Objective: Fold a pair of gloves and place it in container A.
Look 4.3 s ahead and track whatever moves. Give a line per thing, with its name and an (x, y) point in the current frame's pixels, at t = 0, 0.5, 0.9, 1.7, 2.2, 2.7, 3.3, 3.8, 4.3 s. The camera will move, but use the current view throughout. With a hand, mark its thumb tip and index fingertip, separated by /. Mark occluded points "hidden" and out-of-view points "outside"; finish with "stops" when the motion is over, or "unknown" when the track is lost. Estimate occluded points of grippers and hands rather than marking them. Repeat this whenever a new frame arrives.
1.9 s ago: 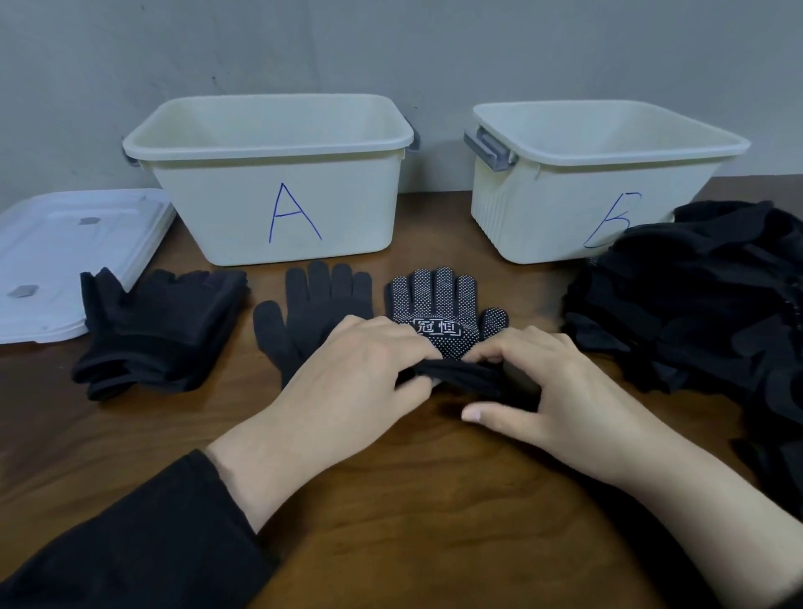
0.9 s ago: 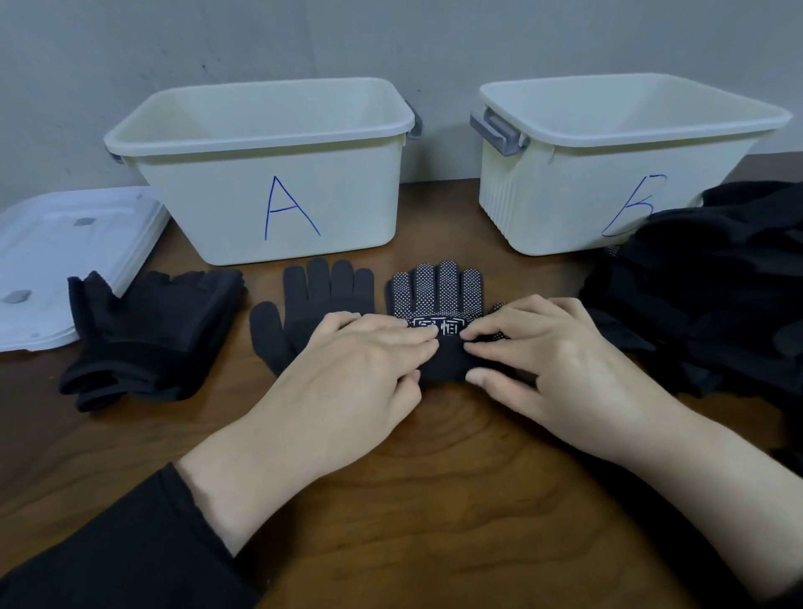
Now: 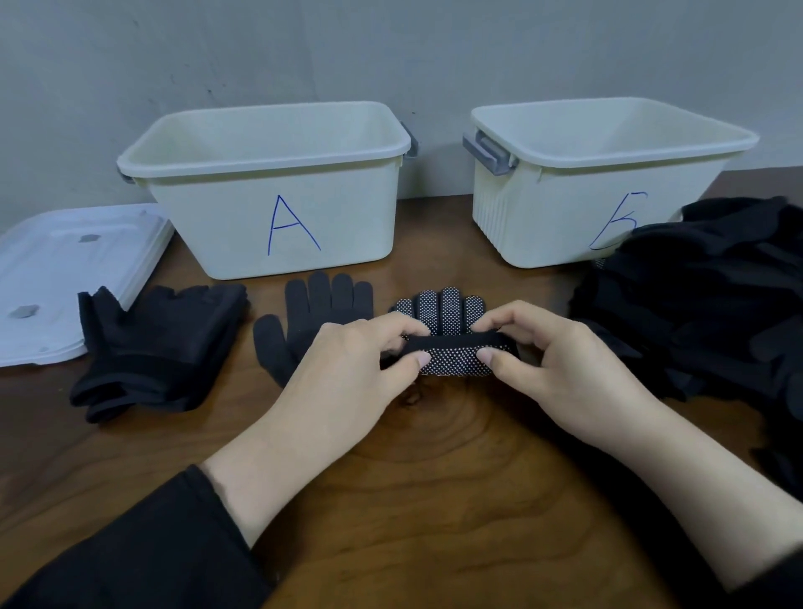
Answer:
pair of black dotted gloves: (449, 339) (447, 333) (445, 331) (467, 357) (453, 351) (445, 362) outside (235, 119) (214, 141)
left hand: (428, 352)/(435, 327) (410, 336)/(435, 328) (429, 350)/(440, 303) (429, 329)/(431, 306) (430, 343)/(446, 330) (420, 339)/(442, 331) (166, 166)/(197, 155) (162, 171)/(198, 168) (162, 172)/(197, 168)
right hand: (478, 356)/(474, 335) (480, 342)/(460, 337) (469, 371)/(457, 324) (488, 342)/(488, 352) (463, 333)/(458, 330) (449, 356)/(434, 339) (369, 89)/(371, 91) (311, 150)/(327, 144) (320, 156)/(338, 171)

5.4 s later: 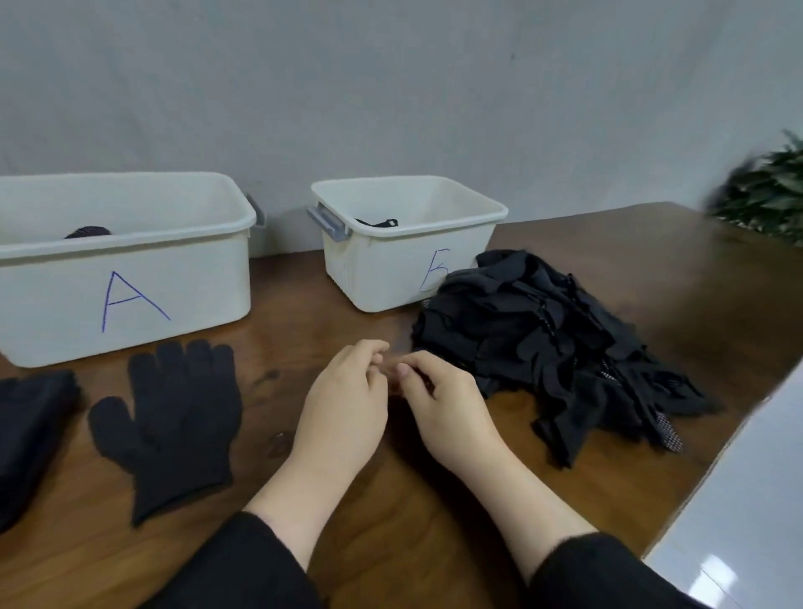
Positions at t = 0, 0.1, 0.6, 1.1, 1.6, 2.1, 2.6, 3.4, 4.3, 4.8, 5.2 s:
black glove with white dots: (571, 414) (571, 414) (571, 414) (571, 416) (441, 417) (315, 436) (318, 355) (129, 415) (168, 417) stops
left hand: (371, 366)/(387, 339) (368, 365)/(384, 339) (416, 388)/(433, 366) (426, 397)/(442, 373) (424, 386)/(423, 341) (282, 357)/(306, 362) (243, 347)/(249, 347) outside (348, 385)/(364, 356) (442, 389)/(450, 369) (457, 399)/(462, 373)
right hand: (403, 366)/(385, 369) (415, 361)/(398, 365) (512, 369)/(515, 363) (574, 398)/(568, 397) (482, 349)/(455, 354) (347, 377)/(338, 368) (370, 277)/(351, 287) (118, 496)/(122, 451) (387, 392)/(369, 389) (576, 329)/(574, 309) (599, 327)/(599, 320)

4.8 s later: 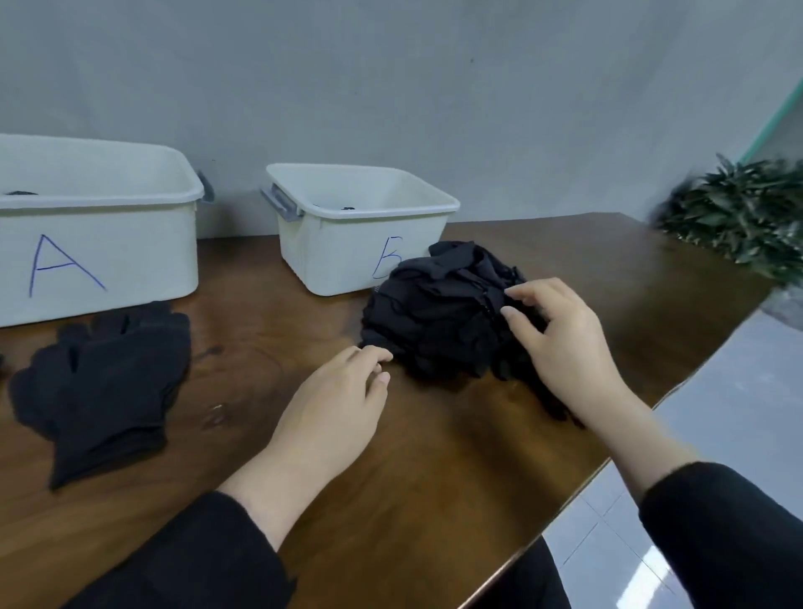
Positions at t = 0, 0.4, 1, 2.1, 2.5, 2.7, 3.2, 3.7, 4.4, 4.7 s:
black glove with white dots: (115, 383) (115, 383) (115, 383) (115, 383) (115, 383) (115, 383) (115, 383) (115, 383) (115, 383) (107, 367)
black glove with white dots: hidden (533, 322) (556, 258) (294, 376) (295, 376) (271, 375) (220, 364) (270, 301) (191, 366) (221, 393)
left hand: (381, 363)/(391, 346) (393, 371)/(401, 349) (390, 362)/(397, 339) (171, 351)/(208, 340) (192, 349)/(221, 339) (247, 357)/(255, 340) (208, 334)/(229, 338) (83, 330)/(105, 321) (148, 427)/(141, 405) (125, 382)/(127, 396)
right hand: (507, 311)/(508, 293) (533, 313)/(534, 308) (603, 176)/(584, 188) (341, 318)/(322, 320) (349, 369)/(339, 365) (324, 344)/(315, 350) (299, 313)/(294, 309) (293, 216)/(289, 224) (226, 413)/(216, 388) (230, 409)/(218, 390)

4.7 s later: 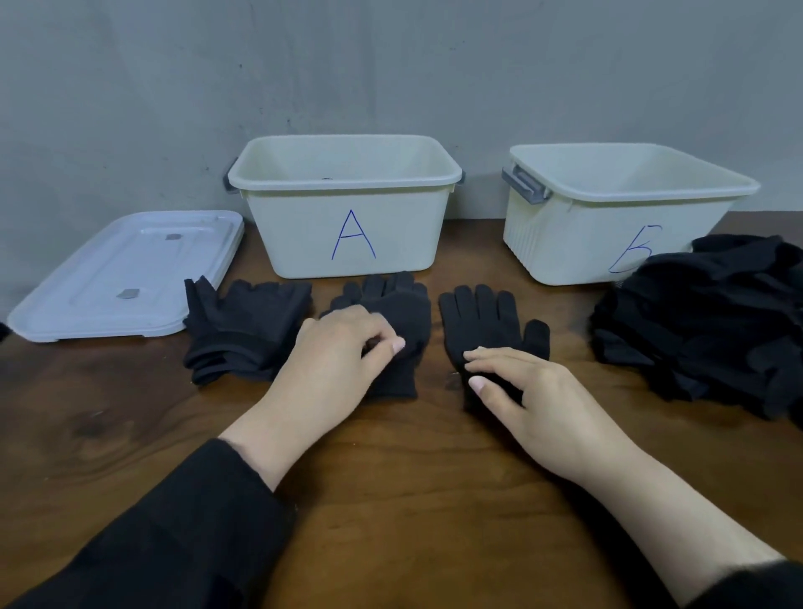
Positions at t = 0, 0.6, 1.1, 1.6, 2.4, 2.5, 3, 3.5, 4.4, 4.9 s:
black glove with white dots: (394, 320) (494, 305) (503, 315) (535, 254) (499, 336) (503, 338) (506, 343) (509, 343) (514, 331) (516, 324)
black glove with white dots: (487, 334) (487, 334) (487, 334) (487, 334) (487, 334) (487, 334) (487, 334) (487, 334) (500, 348) (501, 341)
left hand: (400, 335)/(397, 347) (490, 329)/(511, 322) (422, 298)/(447, 288) (405, 287)/(431, 284) (457, 327)/(469, 318) (471, 332)/(474, 325) (484, 320)/(488, 296) (490, 329)/(492, 312) (521, 411)/(506, 372) (500, 364)/(488, 372)
right hand: (474, 379)/(460, 358) (514, 333)/(498, 317) (551, 306)/(529, 304) (543, 164)/(531, 170) (516, 372)/(505, 374) (534, 342)/(522, 341) (514, 305)/(499, 300) (553, 298)/(533, 302) (518, 396)/(511, 390) (511, 388)/(507, 369)

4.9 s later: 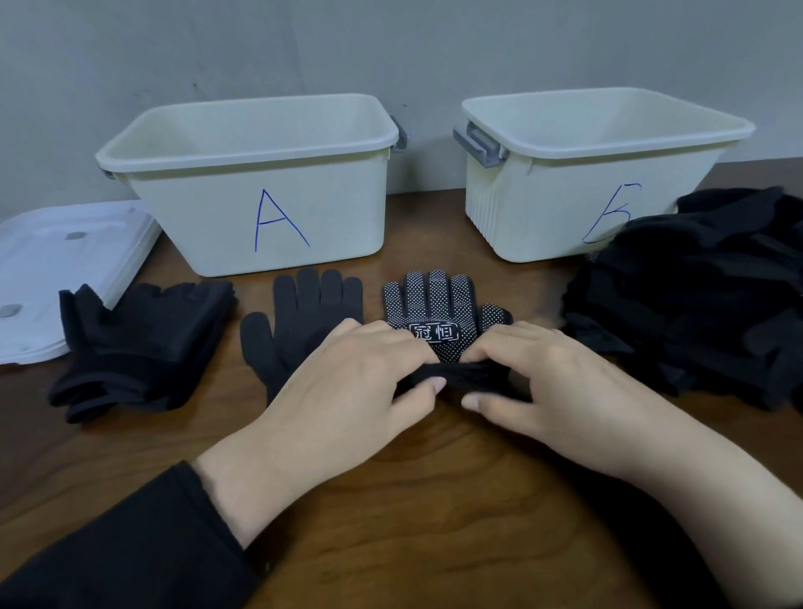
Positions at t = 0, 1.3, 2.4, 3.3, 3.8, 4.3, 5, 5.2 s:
black glove with white dots: (442, 333) (429, 327) (429, 325) (437, 336) (440, 334) (439, 342) (267, 81) (286, 149)
black glove with white dots: (447, 343) (431, 337) (430, 329) (440, 340) (444, 337) (444, 346) (245, 72) (279, 147)
left hand: (445, 373)/(435, 380) (430, 385)/(423, 344) (406, 316)/(412, 296) (412, 317)/(422, 289) (415, 326)/(430, 316) (388, 293)/(403, 287) (173, 172)/(195, 171) (177, 177)/(199, 164)
right hand: (460, 400)/(457, 376) (463, 363)/(446, 345) (458, 327)/(452, 330) (463, 325)/(451, 321) (459, 316)/(442, 317) (433, 334)/(420, 326) (283, 86)/(284, 84) (295, 150)/(317, 156)

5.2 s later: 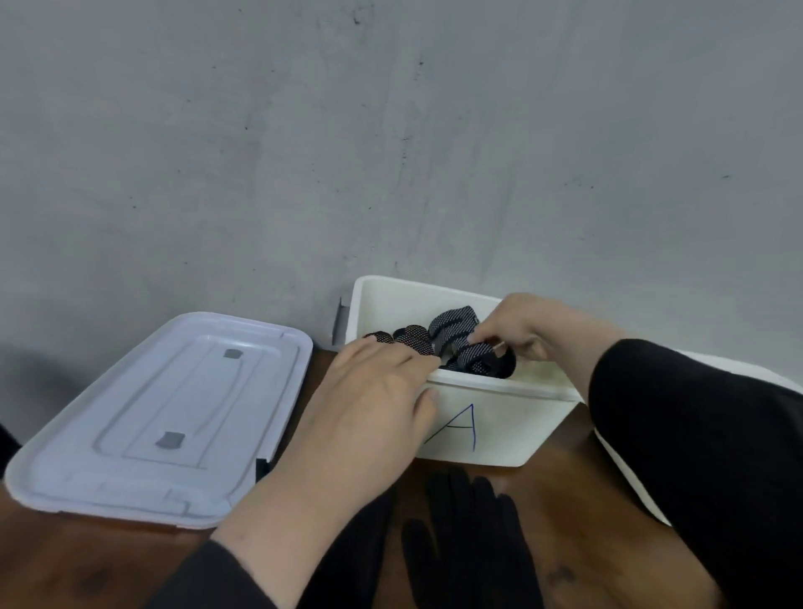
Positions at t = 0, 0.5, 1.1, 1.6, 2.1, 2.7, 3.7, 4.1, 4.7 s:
left hand: (425, 391)/(431, 372) (438, 386)/(442, 364) outside/(767, 597) outside outside outside outside outside/(626, 606) (493, 576)/(511, 552)
right hand: (467, 343)/(481, 351) (527, 281)/(520, 303) outside outside outside outside outside outside outside

